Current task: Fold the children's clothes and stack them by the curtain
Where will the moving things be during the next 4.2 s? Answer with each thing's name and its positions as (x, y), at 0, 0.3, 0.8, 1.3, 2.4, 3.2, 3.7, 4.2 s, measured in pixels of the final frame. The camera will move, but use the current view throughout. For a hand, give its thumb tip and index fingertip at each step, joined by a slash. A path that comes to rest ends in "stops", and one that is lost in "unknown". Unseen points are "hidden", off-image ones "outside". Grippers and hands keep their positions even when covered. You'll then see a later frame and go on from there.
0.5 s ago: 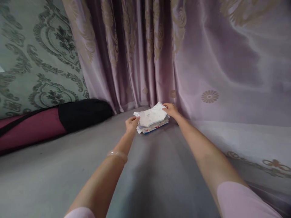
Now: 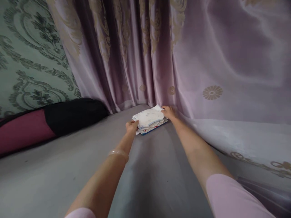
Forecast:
left hand: (139, 120)/(135, 120) (137, 122)/(134, 119) (117, 138)/(114, 136) (60, 195)/(63, 192) outside/(36, 217) unknown
right hand: (162, 111)/(161, 108) (163, 111)/(163, 111) (149, 111)/(151, 111) (134, 120)/(136, 116) (64, 186)/(67, 178) outside/(34, 203) outside/(32, 204) outside/(31, 205)

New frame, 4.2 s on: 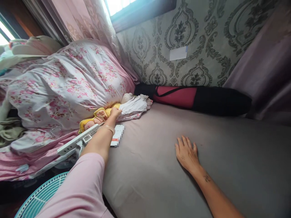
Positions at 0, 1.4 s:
plain white child's garment: (134, 105) (169, 112)
left hand: (124, 109)/(122, 109) (170, 93)/(167, 96)
right hand: (177, 145)/(178, 138) (181, 140)/(177, 135)

